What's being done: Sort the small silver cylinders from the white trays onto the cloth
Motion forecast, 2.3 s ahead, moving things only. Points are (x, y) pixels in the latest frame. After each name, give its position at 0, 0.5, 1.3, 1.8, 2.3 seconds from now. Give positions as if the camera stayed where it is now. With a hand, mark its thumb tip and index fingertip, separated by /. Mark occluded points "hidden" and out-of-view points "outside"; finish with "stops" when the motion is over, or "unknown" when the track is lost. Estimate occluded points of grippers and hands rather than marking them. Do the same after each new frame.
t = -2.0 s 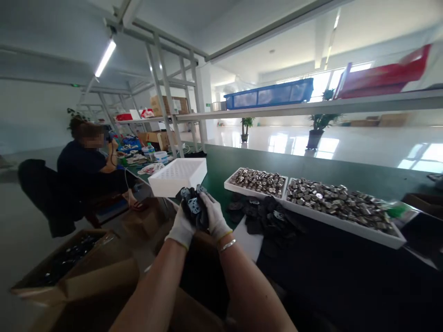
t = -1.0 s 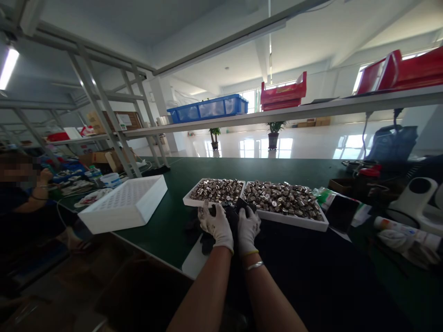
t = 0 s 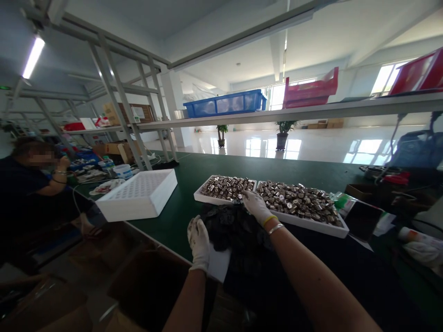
right hand: (238, 197)/(241, 195) (230, 202)/(233, 199) (243, 216)/(243, 207) (233, 253)/(233, 225) (218, 247)/(218, 223)

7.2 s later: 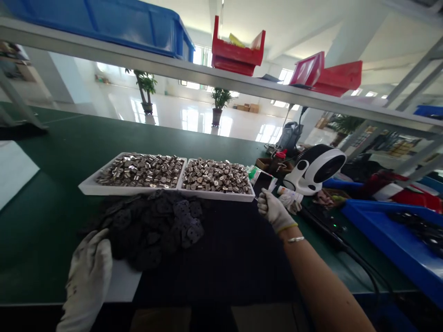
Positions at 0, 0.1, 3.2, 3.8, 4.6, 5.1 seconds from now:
left hand: (105, 239)/(104, 231) (102, 242)/(107, 229) (100, 243)/(105, 231) (110, 241)/(109, 229) (221, 210)/(209, 202) unknown
right hand: (258, 181)/(258, 192) (262, 193)/(261, 204) (260, 284)/(252, 257) (229, 202)/(226, 185) (198, 171)/(201, 165) (197, 177)/(202, 176)

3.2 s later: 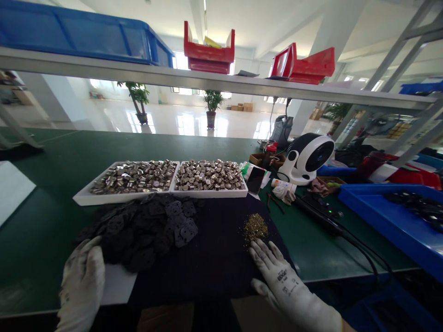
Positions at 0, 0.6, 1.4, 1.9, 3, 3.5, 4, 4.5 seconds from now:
dark navy cloth: (211, 254) (211, 254) (211, 254) (211, 254) (211, 254) (211, 254) (211, 254) (224, 250)
handful of small silver cylinders: hidden hidden hidden (197, 183) (203, 204) (202, 201) (217, 204) (222, 203)
left hand: (93, 250)/(100, 239) (102, 247)/(103, 236) (216, 209)/(205, 202) unknown
right hand: (258, 278)/(247, 251) (221, 200)/(217, 184) (190, 173)/(193, 167) (190, 179)/(195, 178) (211, 174)/(217, 173) (205, 190)/(205, 190) (241, 204)/(238, 204) (277, 281)/(266, 278)

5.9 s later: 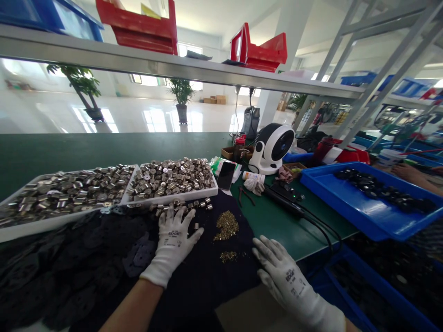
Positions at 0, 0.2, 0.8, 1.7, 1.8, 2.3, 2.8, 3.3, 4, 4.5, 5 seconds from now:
right hand: (265, 266)/(250, 251) (259, 269)/(245, 249) (235, 269)/(221, 250) (237, 259)/(226, 240) (240, 263)/(227, 245) (245, 270)/(230, 255) (249, 250)/(236, 239) (246, 263)/(234, 251) (239, 265)/(226, 247) (244, 268)/(231, 254) (247, 267)/(234, 255)

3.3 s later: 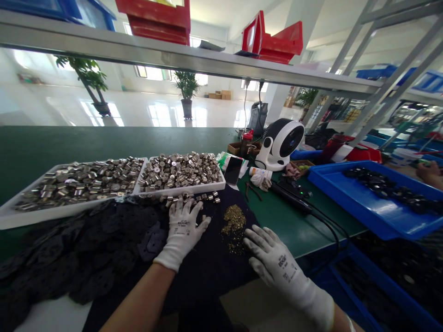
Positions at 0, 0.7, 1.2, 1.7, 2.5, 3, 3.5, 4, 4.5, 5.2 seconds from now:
handful of small silver cylinders: hidden hidden hidden hidden (191, 171) (174, 179) (179, 197) (201, 207) stops
handful of small silver cylinders: hidden hidden hidden hidden hidden hidden hidden (149, 173) (156, 186) (174, 192)
left hand: (205, 217)/(199, 205) (204, 217)/(199, 204) (205, 216)/(199, 205) (204, 216)/(199, 205) (198, 215)/(194, 197) (198, 208)/(180, 191) (197, 213)/(181, 194) (197, 213)/(190, 198) (196, 212)/(186, 199) (199, 214)/(185, 195)
right hand: (253, 255)/(241, 243) (246, 257)/(234, 239) (252, 260)/(239, 246) (255, 259)/(242, 247) (183, 172)/(187, 163) (162, 176)/(170, 173) (171, 180)/(172, 179) (132, 173)/(136, 165) (143, 187)/(148, 181) (168, 181)/(169, 183)

